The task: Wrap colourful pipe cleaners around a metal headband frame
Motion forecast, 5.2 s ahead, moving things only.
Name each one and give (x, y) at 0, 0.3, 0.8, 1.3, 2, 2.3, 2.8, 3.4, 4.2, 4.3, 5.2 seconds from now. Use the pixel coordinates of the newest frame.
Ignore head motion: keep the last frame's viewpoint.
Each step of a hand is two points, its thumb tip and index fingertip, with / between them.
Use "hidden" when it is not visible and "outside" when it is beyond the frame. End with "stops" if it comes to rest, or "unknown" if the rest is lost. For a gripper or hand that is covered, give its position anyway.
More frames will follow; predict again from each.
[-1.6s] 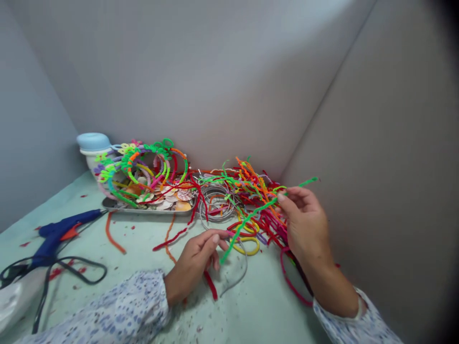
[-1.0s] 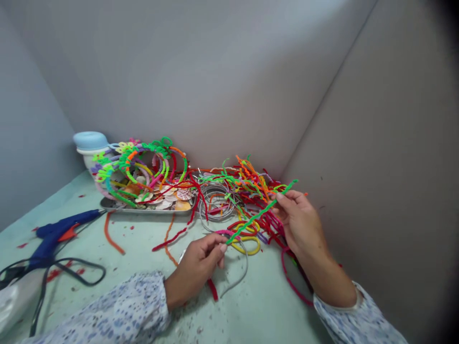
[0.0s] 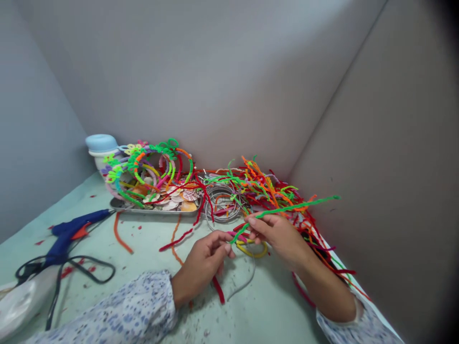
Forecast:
green pipe cleaner: (276, 211) (275, 209) (280, 204) (273, 203) (300, 212) (282, 232) (298, 252) (298, 246) (296, 245) (298, 247) (303, 255)
left hand: (231, 244)/(234, 242) (232, 245)/(234, 248) (231, 244)/(232, 256) (232, 246)/(233, 254) (216, 224)/(215, 231) (225, 230)/(224, 234) (223, 248)/(226, 252) (224, 232)/(227, 237) (223, 231)/(222, 235) (222, 228)/(221, 233) (222, 236)/(225, 242)
right hand: (247, 218)/(243, 224) (250, 216)/(248, 225) (256, 210)/(255, 223) (255, 209)/(258, 224) (257, 220)/(257, 238) (237, 226)/(236, 225) (237, 242)/(230, 246) (240, 238)/(237, 246) (240, 235)/(236, 247) (239, 236)/(233, 246) (242, 236)/(237, 249)

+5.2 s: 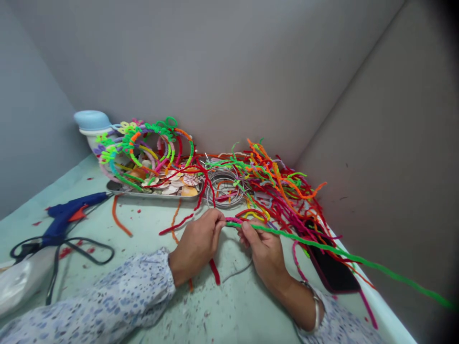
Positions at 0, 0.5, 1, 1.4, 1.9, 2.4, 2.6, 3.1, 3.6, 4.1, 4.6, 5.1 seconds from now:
green pipe cleaner: (312, 244) (311, 228) (289, 209) (276, 204) (285, 193) (270, 201) (272, 197) (280, 195) (288, 196) (281, 198) (281, 203) (286, 208)
left hand: (224, 223)/(226, 229) (232, 228)/(239, 231) (230, 228)/(235, 222) (229, 232)/(236, 223) (231, 234)/(236, 238) (228, 229)/(228, 236) (230, 231)/(230, 236) (230, 234)/(232, 239) (233, 236)/(232, 245) (227, 232)/(227, 238) (230, 235)/(230, 242) (232, 242)/(230, 249)
right hand: (245, 223)/(239, 235) (242, 222)/(240, 239) (256, 212)/(253, 223) (256, 209)/(255, 222) (264, 202)/(258, 209) (261, 202)/(261, 216) (256, 204)/(258, 218) (299, 184)/(299, 185) (297, 181)/(301, 196) (298, 182)/(302, 189) (334, 171)/(326, 172) (344, 173)/(344, 174)

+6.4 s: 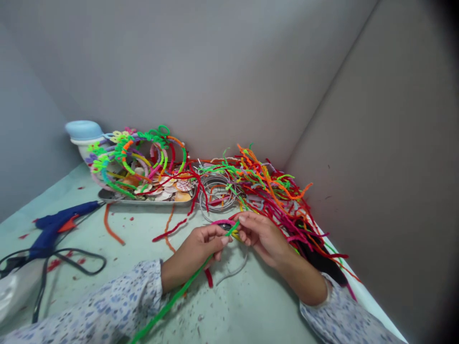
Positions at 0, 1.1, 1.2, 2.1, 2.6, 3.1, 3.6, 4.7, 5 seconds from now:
green pipe cleaner: (195, 275) (194, 275) (194, 276) (194, 283) (196, 280) (194, 284) (193, 285) (199, 277) (197, 279)
left hand: (230, 237)/(229, 243) (230, 235)/(223, 244) (229, 235)/(223, 244) (231, 243)/(227, 254) (230, 240)/(226, 249) (229, 241)/(225, 253) (228, 242)/(225, 252) (227, 233)/(223, 244) (227, 234)/(224, 245)
right hand: (240, 218)/(237, 222) (242, 218)/(238, 220) (242, 216)/(240, 219) (248, 235)/(251, 243) (246, 212)/(243, 217) (248, 224)/(250, 228) (255, 230)/(257, 238) (249, 205)/(247, 221) (240, 213)/(239, 224)

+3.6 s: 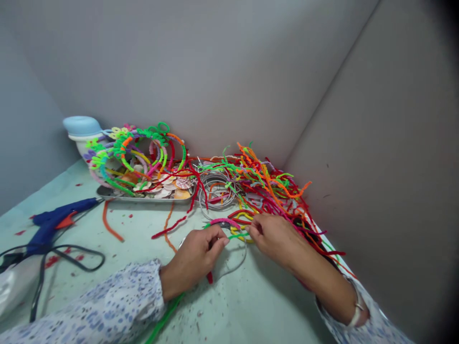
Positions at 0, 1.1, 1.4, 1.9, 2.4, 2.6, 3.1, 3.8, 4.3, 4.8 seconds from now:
green pipe cleaner: (191, 282) (198, 273) (196, 276) (196, 274) (196, 275) (194, 277) (205, 263) (219, 254) (234, 227) (234, 229)
left hand: (227, 239)/(224, 249) (226, 230)/(222, 241) (226, 232)/(223, 242) (231, 231)/(225, 241) (232, 231)/(227, 242) (231, 231)/(230, 242) (232, 235)/(235, 251) (233, 237)/(240, 259) (228, 231)/(238, 247) (230, 234)/(237, 249)
right hand: (253, 227)/(255, 235) (248, 203)/(246, 218) (240, 210)/(238, 221) (242, 210)/(236, 215) (240, 212)/(233, 217) (242, 211)/(235, 215) (258, 199)/(254, 203) (267, 192)/(266, 196) (281, 184)/(274, 190) (256, 198)/(252, 202)

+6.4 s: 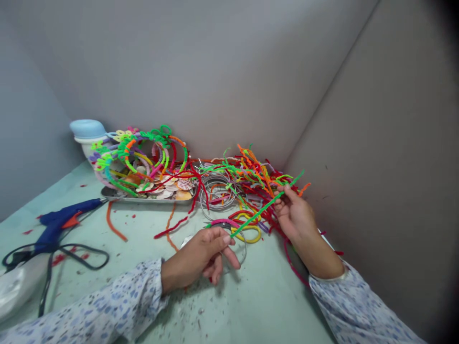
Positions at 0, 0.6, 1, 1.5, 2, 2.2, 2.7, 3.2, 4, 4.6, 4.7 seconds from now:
green pipe cleaner: (265, 207) (269, 207) (256, 204) (262, 202) (258, 200) (272, 196) (273, 189) (263, 199) (259, 203) stops
metal headband partly wrapped in red, green and pink: (222, 221) (222, 221) (222, 221) (222, 221) (222, 221) (222, 221) (222, 220) (224, 229) (225, 234) stops
left hand: (233, 235)/(230, 246) (235, 241)/(234, 251) (230, 230)/(234, 241) (233, 238)/(230, 245) (232, 234)/(231, 242) (226, 226)/(226, 230) (210, 222)/(218, 215) (223, 226)/(224, 224) (230, 233)/(231, 239) (229, 230)/(224, 243) (230, 233)/(226, 243)
right hand: (285, 185)/(283, 187) (290, 182)/(286, 185) (236, 217)/(230, 222) (239, 215)/(233, 222) (238, 219)/(233, 224) (250, 208)/(250, 217) (245, 215)/(244, 222) (238, 222)/(237, 222) (235, 225)/(233, 228) stops

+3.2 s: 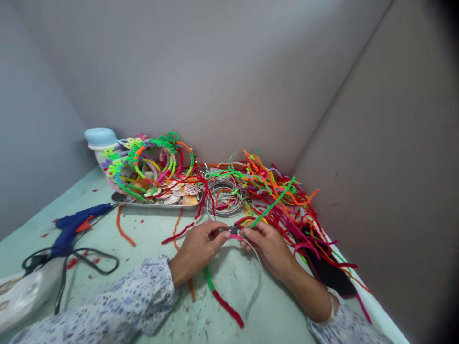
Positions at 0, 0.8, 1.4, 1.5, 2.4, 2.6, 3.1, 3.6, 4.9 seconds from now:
green pipe cleaner: (271, 206) (267, 211) (266, 211) (267, 212) (264, 210) (263, 211) (262, 209) (280, 204) (277, 208)
metal headband partly wrapped in red, green and pink: (232, 236) (232, 242) (231, 243) (231, 243) (229, 244) stops
left hand: (230, 233)/(231, 230) (237, 240)/(238, 247) (236, 238)/(232, 250) (238, 241)/(233, 251) (239, 243)/(233, 253) (238, 245)/(232, 254) (236, 248)/(233, 256) (237, 245)/(233, 255) (234, 250)/(237, 247)
right hand: (245, 229)/(244, 229) (243, 233)/(241, 235) (241, 234)/(243, 234) (240, 234)/(242, 236) (238, 236)/(238, 241) (240, 234)/(243, 247) (238, 237)/(241, 248) (240, 240)/(238, 247) (236, 244)/(236, 241)

